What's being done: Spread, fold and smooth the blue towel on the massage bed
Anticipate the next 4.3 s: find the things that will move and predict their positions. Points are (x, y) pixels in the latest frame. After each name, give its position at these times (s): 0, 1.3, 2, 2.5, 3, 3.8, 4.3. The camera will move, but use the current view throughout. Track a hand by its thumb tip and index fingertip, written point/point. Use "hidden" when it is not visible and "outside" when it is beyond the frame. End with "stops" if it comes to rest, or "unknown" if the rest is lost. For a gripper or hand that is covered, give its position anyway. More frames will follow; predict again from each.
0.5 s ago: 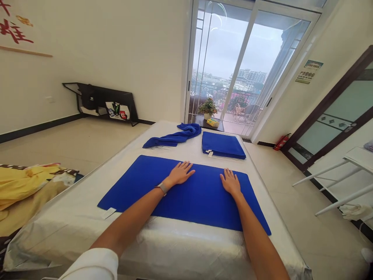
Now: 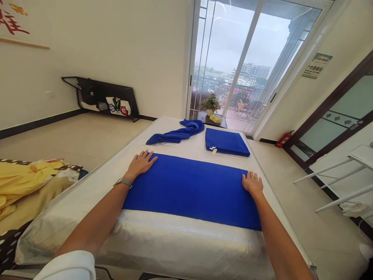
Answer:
left hand: (156, 159)/(152, 152) (203, 171)/(202, 163) (162, 159)/(159, 152) (157, 158)/(154, 152) stops
right hand: (244, 175)/(249, 171) (242, 175)/(246, 171) (232, 169)/(236, 166) (223, 171)/(227, 166) (242, 175)/(248, 171) (243, 175)/(248, 171) (228, 171)/(229, 165)

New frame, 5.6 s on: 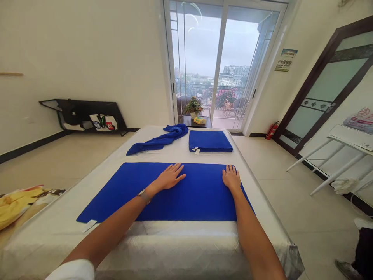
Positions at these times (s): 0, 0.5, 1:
left hand: (183, 177)/(183, 167) (144, 170)/(141, 164) (134, 169)/(132, 163)

